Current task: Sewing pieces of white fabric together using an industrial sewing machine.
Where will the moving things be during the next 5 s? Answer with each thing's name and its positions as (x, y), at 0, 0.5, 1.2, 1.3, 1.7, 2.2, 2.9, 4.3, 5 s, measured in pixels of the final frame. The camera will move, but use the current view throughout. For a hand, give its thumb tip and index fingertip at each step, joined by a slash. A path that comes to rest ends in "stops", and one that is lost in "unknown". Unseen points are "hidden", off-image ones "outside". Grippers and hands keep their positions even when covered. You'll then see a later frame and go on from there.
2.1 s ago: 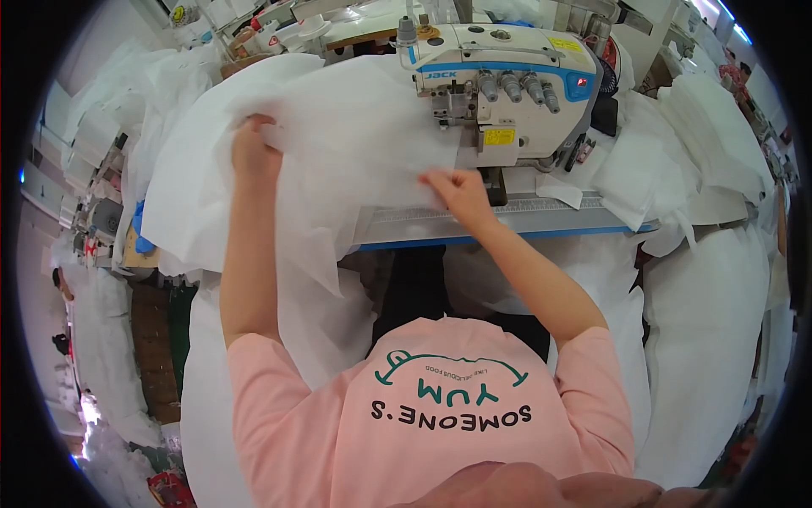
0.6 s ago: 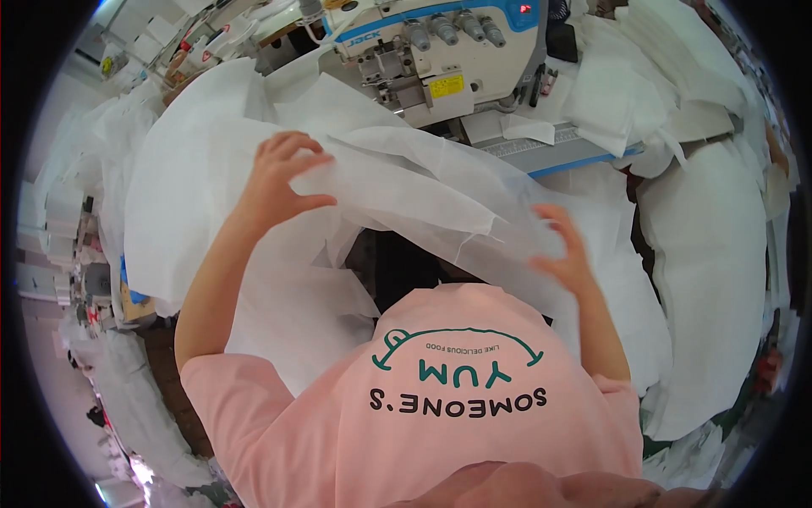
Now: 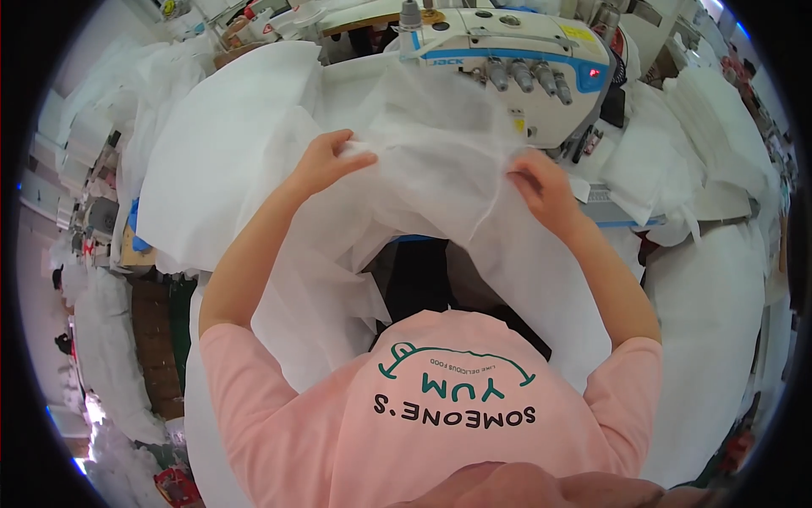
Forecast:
sheer white fabric garment: (412, 184) (404, 177) (420, 164) (435, 158) (456, 166) (416, 187) (398, 194) (379, 185) (321, 150)
left hand: (359, 154)/(355, 147) (359, 119)/(355, 128) (410, 66)/(406, 72) (416, 63)/(412, 69) (438, 82)/(433, 87) (405, 80)/(403, 79) (442, 156)/(459, 122) (365, 185)/(362, 165) (388, 139)/(401, 114)
right hand: (514, 186)/(513, 177) (539, 186)/(544, 178) (552, 197)/(559, 198) (559, 187)/(565, 195) (574, 172)/(577, 192) (525, 301)/(519, 292) (477, 308)/(462, 302) (452, 266)/(444, 259) (436, 156)/(425, 157)

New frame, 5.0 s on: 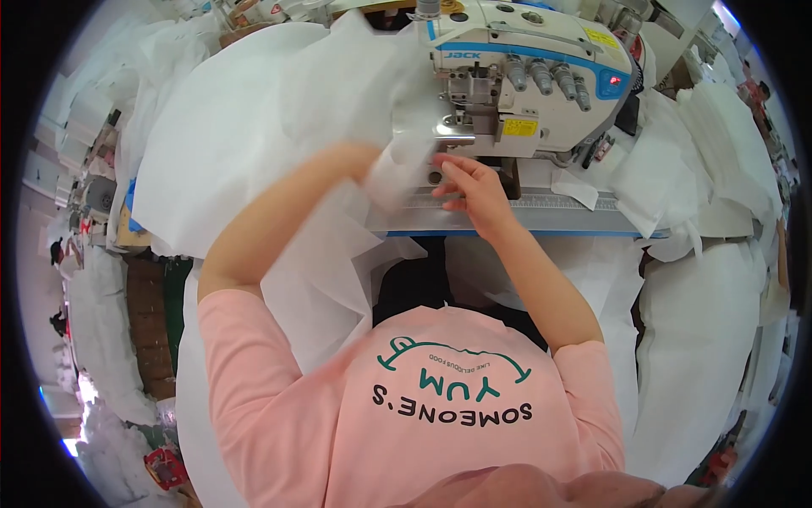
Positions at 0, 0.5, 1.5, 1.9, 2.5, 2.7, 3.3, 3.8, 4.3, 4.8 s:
sheer white fabric garment: (330, 140) (325, 181) (362, 201) (346, 181) (346, 181) (334, 160) (357, 86) stops
large white fabric panel: hidden hidden (198, 162) (185, 154) (177, 154) (177, 145) (186, 164) (280, 238) (295, 259) (340, 280)
left hand: (403, 138)/(420, 113) (303, 103)/(295, 82) (235, 96)/(216, 92) (162, 160)/(148, 160) (156, 176)/(141, 187) (184, 167)/(177, 150) (173, 119)/(182, 108) (291, 113)/(311, 89) (392, 140)/(412, 128) (483, 192)/(467, 150)
right hand: (453, 163)/(441, 161) (358, 220)/(345, 184) (349, 185)/(347, 140) (219, 122)/(255, 98) (234, 126)/(237, 92) (313, 131)/(317, 91) (273, 148)/(280, 125) (347, 163)/(354, 144) (380, 264)/(350, 253) (440, 265)/(448, 232)

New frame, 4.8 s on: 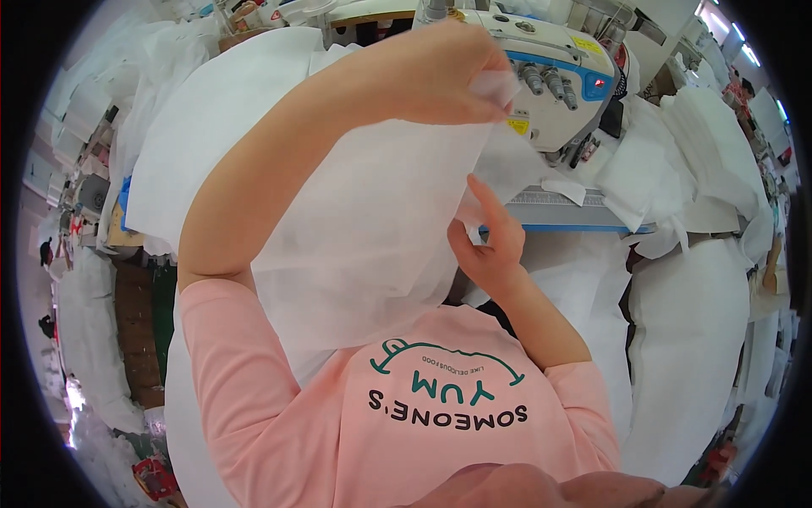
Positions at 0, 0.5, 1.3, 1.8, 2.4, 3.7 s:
sheer white fabric garment: (374, 72) (374, 72) (374, 72) (376, 173) (373, 184) (402, 172)
large white fabric panel: (368, 222) (353, 243) (362, 203) (370, 190) (360, 203) (388, 192)
left hand: (501, 132)/(485, 106) (294, 134)/(320, 105) (423, 91)/(416, 81) (417, 62)/(410, 55) (415, 91)/(412, 86) (406, 94)/(403, 69)
right hand: (456, 218)/(469, 177) (440, 202)/(427, 157) (427, 199)/(427, 189) (441, 191)/(440, 176) (394, 197)/(389, 194) (464, 187)/(458, 177)

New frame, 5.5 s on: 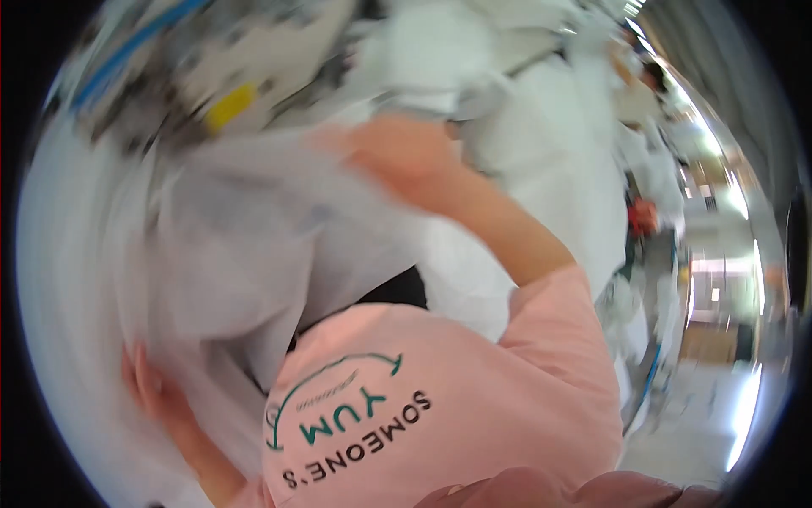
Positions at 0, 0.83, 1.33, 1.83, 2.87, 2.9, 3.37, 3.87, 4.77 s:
sheer white fabric garment: (228, 248) (300, 317) (264, 457) outside (137, 386) (136, 390) (143, 459) (259, 387) (274, 394)
large white fabric panel: (222, 254) (300, 317) (256, 466) outside (137, 386) (136, 390) hidden hidden hidden
left hand: (142, 362)/(131, 345) (166, 406)/(147, 371) (392, 489)/(400, 504) (305, 333)/(262, 298) unknown
right hand: (357, 164)/(333, 146) (419, 214)/(420, 210) (387, 325)/(375, 319) outside (236, 361)/(235, 357) (218, 359)/(218, 354) (189, 332)/(186, 336) (451, 271)/(435, 265) (365, 367)/(356, 359)

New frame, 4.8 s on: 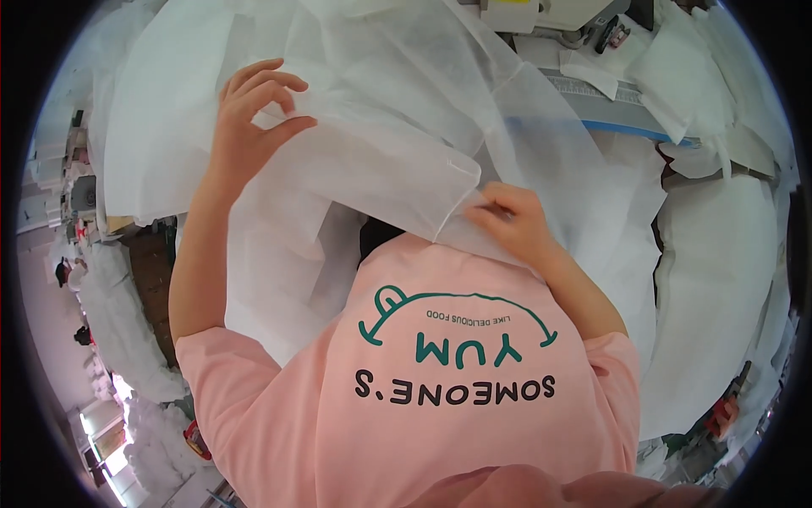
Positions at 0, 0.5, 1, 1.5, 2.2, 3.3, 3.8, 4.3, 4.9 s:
sheer white fabric garment: (393, 152) (356, 107) (377, 123) (409, 116) (325, 126) (284, 129) (319, 138) (338, 71) (356, 65)
left hand: (303, 114)/(294, 100) (305, 7)/(297, 7) (356, 22)/(356, 21) (357, 11)/(349, 7) (403, 47)/outside (286, 198)/(292, 159) (349, 202)/(344, 164) (304, 26)/outside (389, 160)/(418, 140)
right hand: (476, 225)/(475, 209) (535, 132)/(539, 120) (527, 215)/(527, 208) (530, 174)/(536, 175) (440, 254)/(419, 245) (424, 246)/(415, 239) (422, 227)/(419, 222) (401, 62)/(392, 69) (474, 25)/(453, 29)

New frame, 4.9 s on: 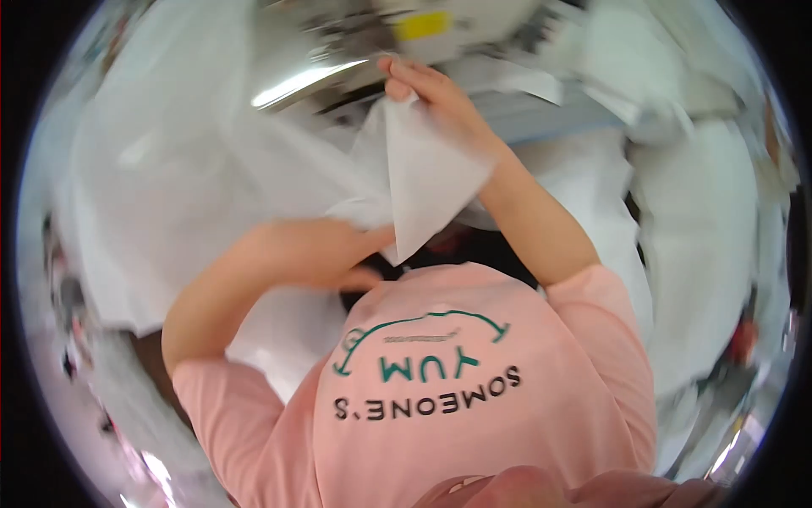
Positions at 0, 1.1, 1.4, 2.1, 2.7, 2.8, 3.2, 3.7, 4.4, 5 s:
sheer white fabric garment: (279, 165) (314, 215) (310, 226) (311, 242) (265, 310) (298, 280) (255, 339) (284, 319) (228, 374) (228, 374)
small white fabric strip: hidden (678, 75) (666, 86) (530, 197) (419, 241) (417, 254) (312, 367) (343, 265) (285, 353) (282, 326)
left hand: (343, 268)/(368, 229) (275, 230)/(254, 136) (202, 177)/(188, 132) (193, 239)/(186, 228) (125, 282)/(71, 266) (191, 237)/(159, 215) (190, 244)/(191, 233) (284, 223)/(278, 188) (201, 183)/(207, 196) (239, 208)/(240, 194)
right hand: (398, 78)/(375, 84) (671, 80)/(670, 78) (672, 81)/(677, 82) (507, 253)/(504, 243) (420, 249)/(416, 244) (444, 274)/(436, 266) (332, 301)/(325, 302) (418, 282)/(408, 277) (256, 260)/(250, 247) (261, 218)/(258, 201)

